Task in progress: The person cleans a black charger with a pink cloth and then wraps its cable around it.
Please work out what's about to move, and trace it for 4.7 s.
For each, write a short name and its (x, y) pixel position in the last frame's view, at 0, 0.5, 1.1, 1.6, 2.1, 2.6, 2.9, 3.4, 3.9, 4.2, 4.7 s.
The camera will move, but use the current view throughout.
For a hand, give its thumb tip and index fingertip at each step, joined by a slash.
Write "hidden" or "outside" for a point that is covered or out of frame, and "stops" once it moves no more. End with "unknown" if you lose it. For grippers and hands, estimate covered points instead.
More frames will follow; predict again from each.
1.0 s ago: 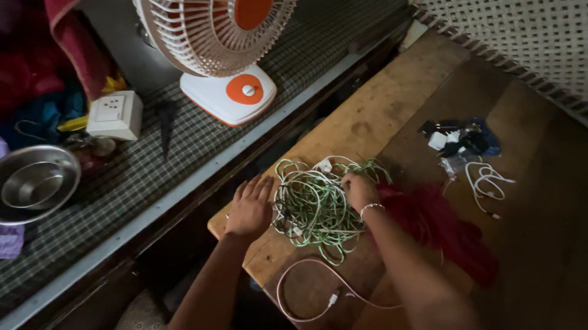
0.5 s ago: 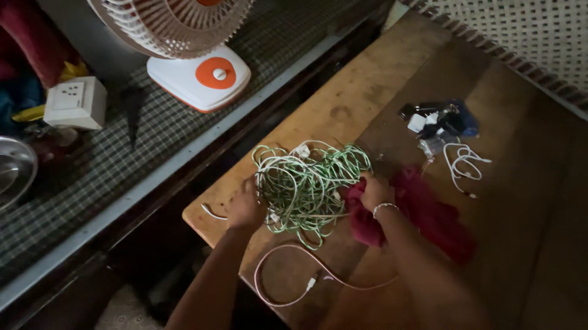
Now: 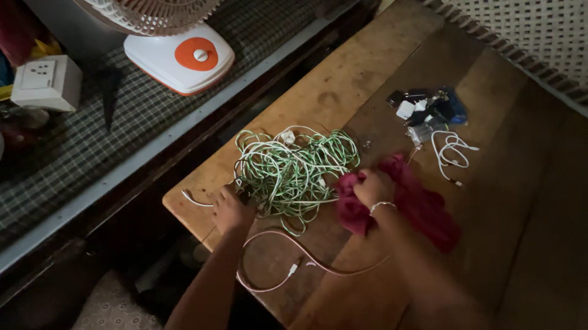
tangled green and white cords: (289, 174) (295, 174) (304, 181) (310, 197) (321, 190) (311, 189) (299, 177) (287, 169) (296, 174) (293, 169) (295, 175)
pink cloth: (395, 202) (398, 202) (416, 211) stops
black charger cable with white tag: (246, 192) (251, 183) (297, 123) (292, 114) (320, 107) hidden hidden hidden hidden hidden hidden
left hand: (256, 202)/(231, 193) (245, 180)/(241, 173) (288, 138)/(287, 127) (300, 83)/(315, 78) (328, 77)/(327, 64) (361, 9)/(363, 27) (297, 81)/(304, 72) (243, 150)/(236, 135) (278, 140)/(281, 133) (289, 170)/(284, 166) (278, 147)/(273, 148)
right hand: (356, 182)/(359, 175) (347, 192)/(350, 176) (310, 164)/(320, 136) (309, 138)/(320, 114) (335, 97)/(338, 89) (296, 148)/(297, 141) (328, 127)/(328, 131) (312, 186)/(310, 186) (305, 211)/(302, 206) (304, 208)/(300, 200) (318, 167)/(317, 159)

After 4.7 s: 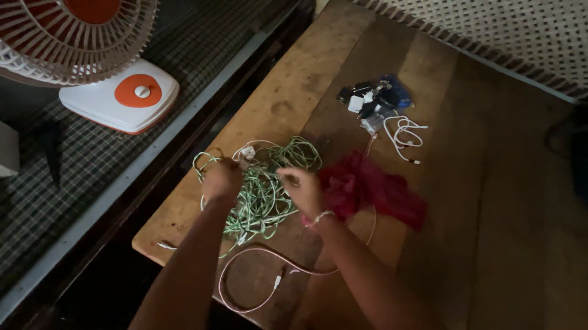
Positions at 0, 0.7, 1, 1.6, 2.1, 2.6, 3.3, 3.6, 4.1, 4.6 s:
black charger cable with white tag: hidden (265, 120) (253, 99) (270, 31) (298, 8) (298, 67) (315, 95) (313, 104) (286, 114) (370, 94)
left hand: (239, 166)/(235, 168) (233, 120)/(236, 103) (214, 89)/(233, 122) (263, 45)/(272, 40) (287, 48)/(279, 57) (290, 117)/(285, 137) (339, 87)/(348, 73) (341, 85)/(353, 82) (305, 63)/(312, 57) (348, 148)/(349, 157)
right hand: (281, 177)/(279, 170) (340, 111)/(341, 100) (335, 113)/(333, 95) (342, 106)/(315, 106) (373, 93)/(348, 89) (401, 25)/(378, 47) (371, 83)/(348, 104) (386, 86)/(362, 106) (432, 78)/(403, 86) outside

